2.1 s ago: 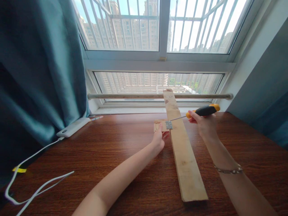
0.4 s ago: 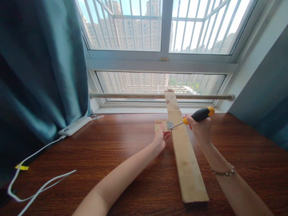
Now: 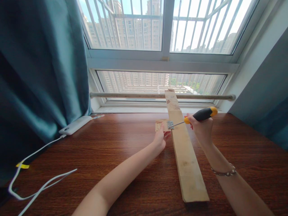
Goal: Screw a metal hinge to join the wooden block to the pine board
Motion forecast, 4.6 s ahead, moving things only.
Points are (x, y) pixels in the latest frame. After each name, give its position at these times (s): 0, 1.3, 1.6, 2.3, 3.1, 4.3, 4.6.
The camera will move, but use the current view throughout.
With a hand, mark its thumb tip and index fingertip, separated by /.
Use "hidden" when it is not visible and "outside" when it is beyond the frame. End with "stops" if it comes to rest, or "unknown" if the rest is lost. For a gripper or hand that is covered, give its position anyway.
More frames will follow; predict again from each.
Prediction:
right hand: (188, 114)/(190, 121) (193, 111)/(195, 116) (190, 112)/(192, 114) (188, 114)/(189, 117) (192, 113)/(194, 120) (187, 114)/(188, 118) (190, 114)/(193, 122)

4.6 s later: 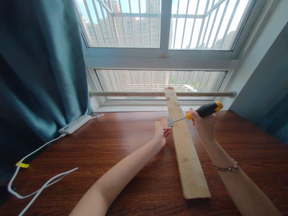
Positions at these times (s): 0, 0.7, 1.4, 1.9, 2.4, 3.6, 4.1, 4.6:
right hand: (190, 109)/(194, 117) (193, 108)/(196, 117) (187, 110)/(190, 112) (192, 111)/(193, 108) (190, 111)/(192, 109) unknown

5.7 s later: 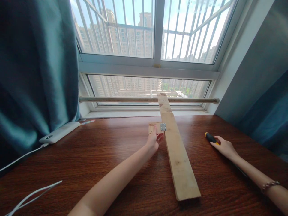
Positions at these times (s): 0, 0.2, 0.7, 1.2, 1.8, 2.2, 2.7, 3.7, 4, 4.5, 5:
black and yellow screwdriver: (218, 145) (214, 145) (212, 146) stops
small wooden block with metal hinge: (156, 128) (156, 127) (156, 128) (156, 128) (156, 128) (156, 128) (156, 127) (159, 123) (164, 121) (171, 123) (171, 126)
left hand: (157, 126)/(159, 128) (157, 126)/(159, 128) (157, 126)/(159, 128) (157, 127)/(159, 128) (157, 126)/(159, 128) (156, 126)/(160, 128) (163, 133)/(162, 131) (166, 132)/(167, 130) (167, 132)/(166, 128) (169, 133)/(165, 124) (169, 132)/(163, 122)
right hand: (212, 142)/(213, 139) (209, 143)/(210, 139) (206, 144)/(208, 139) (206, 144)/(208, 140) (197, 136)/(199, 132) (170, 134)/(168, 132) (167, 136)/(163, 131) (169, 134)/(163, 125) (170, 133)/(165, 123) (179, 127)/(179, 124) (179, 130)/(179, 127)

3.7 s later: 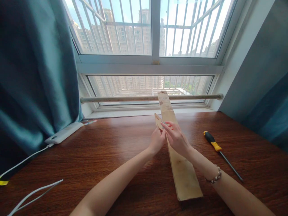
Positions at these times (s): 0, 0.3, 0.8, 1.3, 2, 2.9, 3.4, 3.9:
long pine board: (176, 150) (176, 150) (176, 150) (176, 150) (177, 146) (221, 148) (254, 145) (247, 140)
small wooden block with metal hinge: (159, 122) (163, 120) (170, 122) (171, 125) (171, 126) (205, 125) (244, 128) (238, 125)
left hand: (166, 131)/(167, 129) (167, 130)/(166, 126) (169, 131)/(164, 123) (169, 131)/(163, 121) (169, 130)/(166, 125) (147, 154)/(147, 153) (147, 155)/(136, 167) (147, 154)/(136, 166)
right hand: (168, 133)/(162, 124) (169, 131)/(164, 122) (179, 125)/(180, 123) (179, 128)/(180, 126) (176, 127)/(173, 129) (205, 124)/(200, 125) (242, 127)/(236, 133) (239, 125)/(232, 129)

